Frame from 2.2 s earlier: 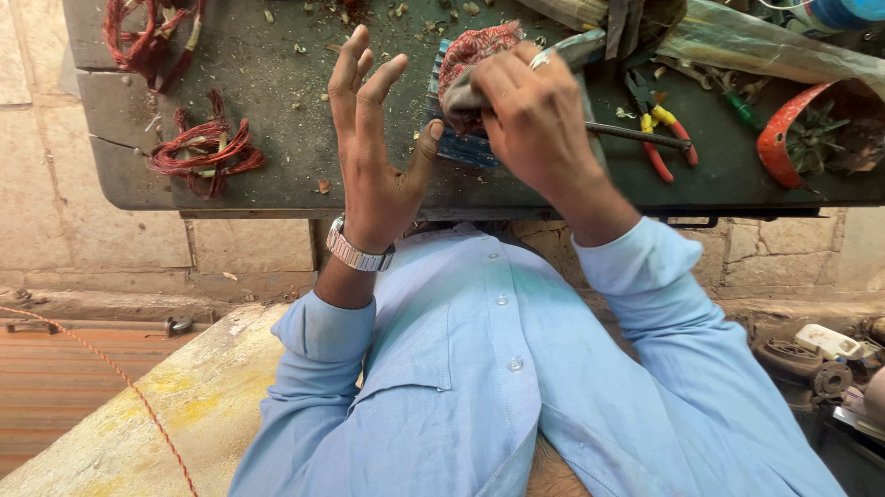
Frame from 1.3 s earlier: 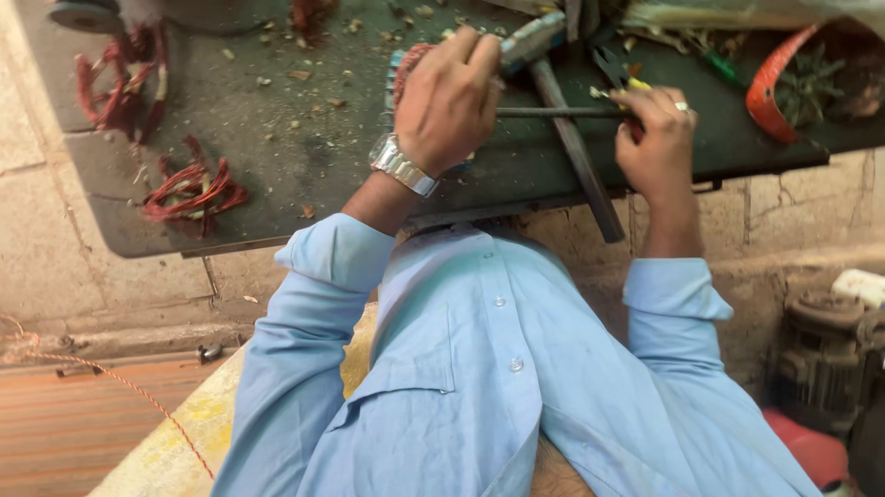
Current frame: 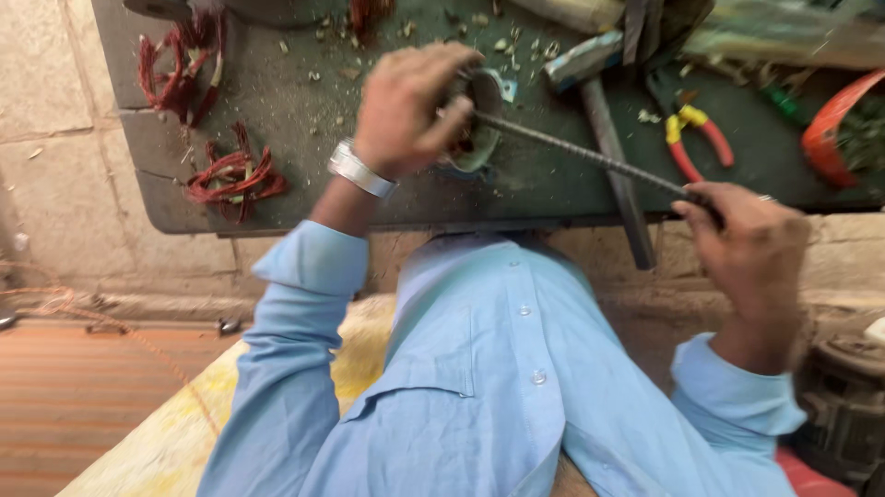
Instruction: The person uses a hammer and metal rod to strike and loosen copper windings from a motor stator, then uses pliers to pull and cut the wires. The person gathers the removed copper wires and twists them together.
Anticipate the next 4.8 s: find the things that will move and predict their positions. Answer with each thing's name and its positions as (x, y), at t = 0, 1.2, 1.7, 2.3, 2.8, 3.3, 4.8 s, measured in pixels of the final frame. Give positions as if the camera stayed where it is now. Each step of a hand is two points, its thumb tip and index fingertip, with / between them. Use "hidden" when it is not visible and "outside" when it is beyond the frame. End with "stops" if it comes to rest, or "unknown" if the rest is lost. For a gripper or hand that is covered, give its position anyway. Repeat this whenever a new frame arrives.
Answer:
blue finned motor stator: (467, 117) (429, 135) (441, 133) (449, 125) (468, 113) (452, 109) (452, 67)
red and grey rag: (445, 86) (405, 119) (422, 113) (437, 95) (449, 90) (471, 96) (469, 51)
metal-handled hammer: (608, 145) (608, 145) (608, 145) (608, 145) (608, 145) (608, 145) (648, 214)
ribbed metal rod: (588, 157) (534, 181) (534, 180) (547, 185) (617, 185) (620, 176) (627, 145)
left hand: (461, 106)/(468, 55) (402, 136)/(421, 87) (418, 129)/(439, 81) (434, 104)/(447, 59) (527, 162)/(529, 126) (531, 182)/(516, 156) (523, 129)/(509, 111)
right hand: (675, 203)/(695, 192) (599, 237)/(593, 217) (608, 244)/(593, 218) (607, 249)/(596, 213) (671, 200)/(672, 189) (677, 180)/(678, 178) (635, 214)/(633, 211)

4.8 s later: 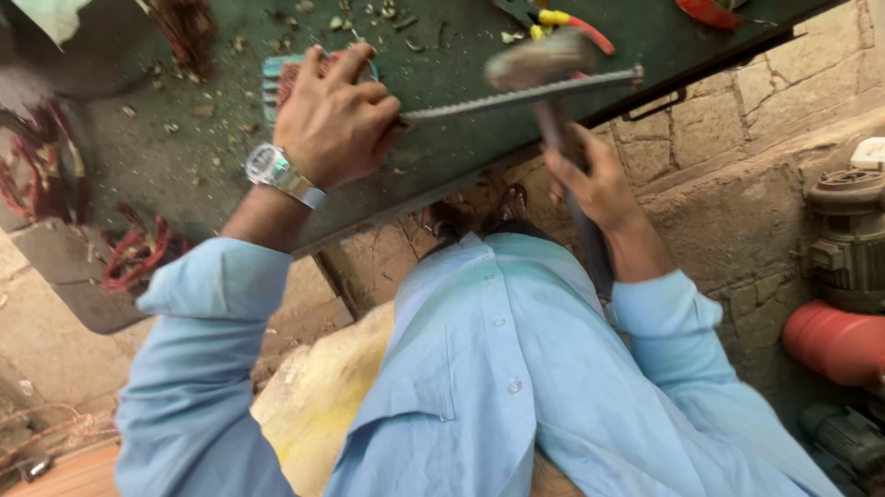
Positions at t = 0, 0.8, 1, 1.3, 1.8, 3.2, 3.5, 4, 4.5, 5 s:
blue finned motor stator: (307, 94) (305, 101) (306, 107) (298, 104) (297, 103) (313, 80) (312, 91) (315, 89) (299, 74) (292, 86)
red and grey rag: (310, 75) (286, 81) (288, 85) (278, 82) (278, 82) (316, 60) (310, 69) (317, 66) (297, 54) (288, 67)
metal-handled hammer: (564, 152) (752, 147) (769, 135) (696, 149) (647, 136) (684, 130) (706, 109) (716, 98) outside (845, 120)
ribbed metal rod: (505, 99) (462, 88) (466, 94) (456, 97) (453, 102) (497, 38) (491, 38) (498, 50) (483, 47) (462, 59)
left hand: (402, 124)/(382, 112) (380, 124)/(360, 119) (380, 128)/(358, 122) (373, 129)/(353, 122) (370, 132)/(352, 124) (424, 86)/(391, 88) (411, 96)/(387, 94) (415, 97)/(389, 90) (400, 92)/(371, 88) (388, 99)/(359, 98)
right hand: (551, 157)/(552, 152) (706, 168)/(718, 118) (713, 147)/(731, 103) (658, 173)/(661, 131) (619, 166)/(615, 126) (653, 162)/(656, 118) (681, 136)/(677, 107) (730, 103)/(694, 99) (826, 79)/(789, 66) (820, 83)/(787, 80)

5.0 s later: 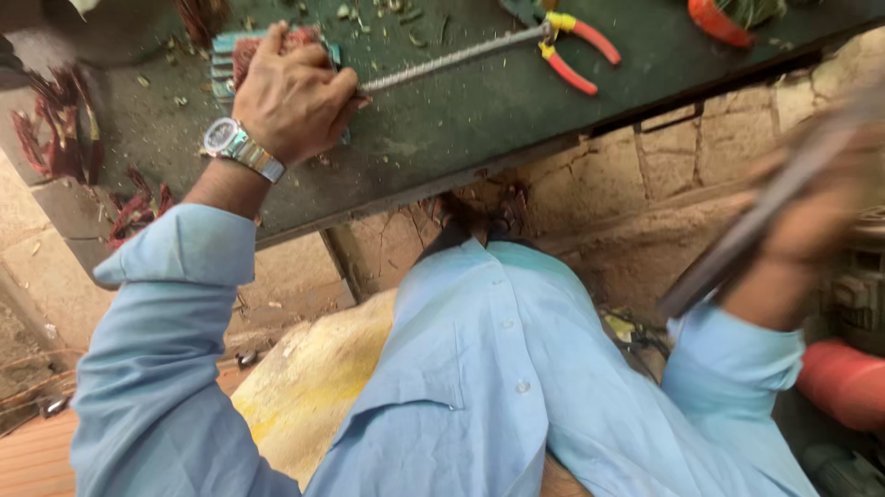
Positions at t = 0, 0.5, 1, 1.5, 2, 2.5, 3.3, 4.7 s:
blue finned motor stator: (265, 72) (260, 60) (262, 62) (262, 73) (285, 101) (277, 84) (257, 79) (259, 45)
red and grey rag: (263, 52) (259, 35) (264, 44) (261, 52) (288, 79) (280, 60) (265, 57) (264, 25)
metal-handled hammer: (795, 173) (657, 139) (612, 69) (658, 37) outside (701, 7) (750, 72) (656, 73)
ribbed metal rod: (442, 62) (443, 59) (453, 52) (421, 17) (482, 27) (468, 21) (450, 43) (446, 48)
left hand: (364, 94)/(336, 90) (357, 93)/(324, 92) (369, 90)/(335, 91) (382, 74)/(354, 83) (395, 94)/(368, 101) (394, 86)/(372, 85) (364, 89)/(339, 90) (350, 72)/(332, 77)
right hand: (783, 130)/(757, 123) (626, 156)/(633, 144) (594, 34)/(600, 22) outside outside (674, 20)/outside (784, 53)/(728, 71) (618, 76)/(639, 60)

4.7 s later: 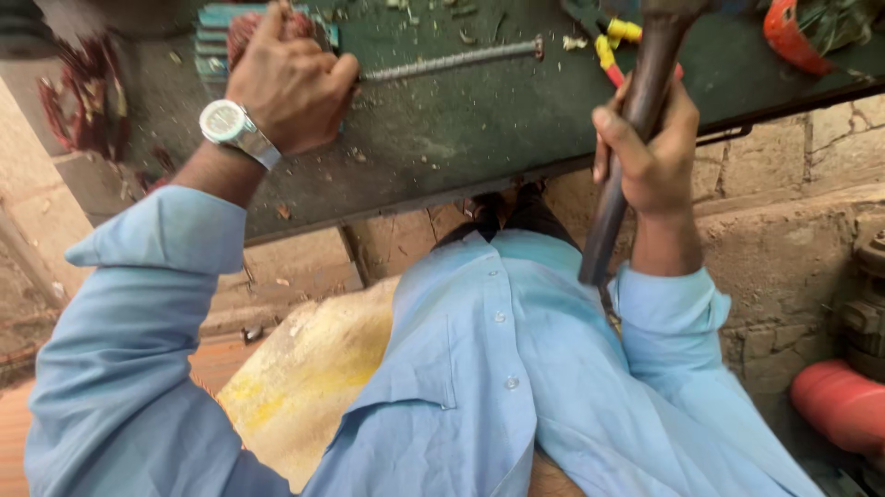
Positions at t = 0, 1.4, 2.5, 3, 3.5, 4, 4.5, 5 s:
blue finned motor stator: (252, 50) (238, 75) (229, 60) (223, 77) (230, 78) (223, 68) (211, 58) (210, 43)
red and grey rag: (257, 30) (239, 51) (234, 39) (232, 54) (239, 47) (235, 37) (221, 34) (225, 26)
metal-handled hammer: (639, 110) (611, 40) (603, 68) outside (650, 104) (576, 81) outside (601, 127)
ribbed metal rod: (440, 64) (420, 7) (417, 14) (409, 33) (412, 29) (418, 26) (397, 29) (405, 24)
left hand: (342, 80)/(324, 85) (354, 69)/(331, 63) (350, 70)/(323, 71) (350, 82)/(320, 81) (348, 76)/(322, 69) (336, 69)/(314, 69) (332, 66)/(308, 63) (337, 49)/(307, 54)
right hand: (602, 110)/(624, 96) (603, 40)/(585, 54) (611, 39)/(589, 67) outside (621, 89)/(636, 58) (566, 71)/(564, 59) outside (574, 107)/(579, 74)

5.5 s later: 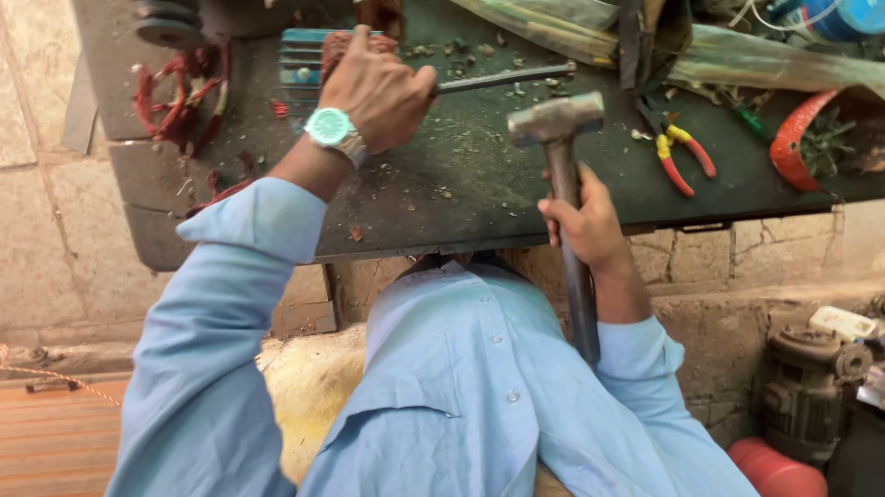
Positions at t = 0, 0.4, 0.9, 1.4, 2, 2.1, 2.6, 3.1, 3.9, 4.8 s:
blue finned motor stator: (325, 69) (339, 74) (351, 79) (329, 82) (308, 87) (315, 80) (325, 90) (316, 82) (386, 98) (468, 133)
red and grey rag: (346, 50) (366, 45) (377, 39) (350, 47) (331, 58) (327, 60) (338, 65) (333, 53) (380, 72) hidden
metal-handled hammer: (568, 214) (713, 152) (690, 150) (711, 149) (639, 167) (615, 167) (601, 166) (599, 150) stops
ribbed metal rod: (495, 79) (464, 105) (461, 110) (452, 101) (434, 91) (450, 84) (443, 90) (403, 107) (724, 161) (691, 144)
left hand: (435, 91)/(405, 92) (441, 90)/(422, 98) (438, 82)/(434, 86) (427, 75)/(414, 82) (408, 78)/(413, 75) (407, 85)/(406, 82) (411, 74)/(414, 79) (424, 92)/(414, 66) (393, 152)/(404, 6) outside
right hand: (543, 203)/(548, 175) (699, 136)/(714, 112) (671, 133)/(684, 120) (692, 126)/(708, 108) (632, 157)/(645, 136) (608, 157)/(619, 134) (586, 145)/(598, 128) (448, 97)/(450, 78) (719, 231)/(728, 218) (637, 216)/(649, 206)

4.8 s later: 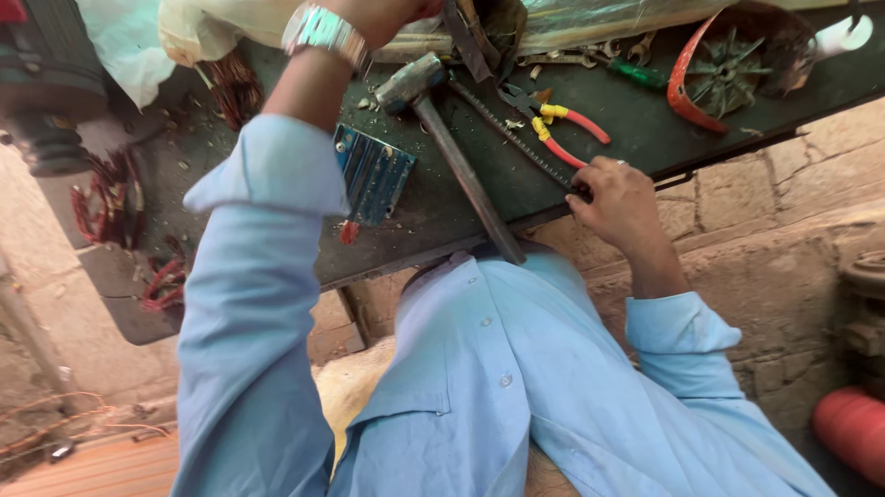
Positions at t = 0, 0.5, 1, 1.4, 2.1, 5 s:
blue finned motor stator: (368, 177) (381, 190) (410, 171) (429, 159) (353, 202) (357, 194)
ribbed metal rod: (519, 142) (523, 168) stops
red and yellow pliers: (546, 120) (546, 120) (620, 127) (599, 170) (551, 190) (346, 167)
left hand: outside/(416, 3) (348, 237)/(380, 127) unknown
right hand: (568, 197)/(577, 184) (564, 150)/(575, 104) (636, 142)/(630, 115) (628, 177)/(602, 161) (566, 198)/(559, 166) (413, 136)/(395, 124)

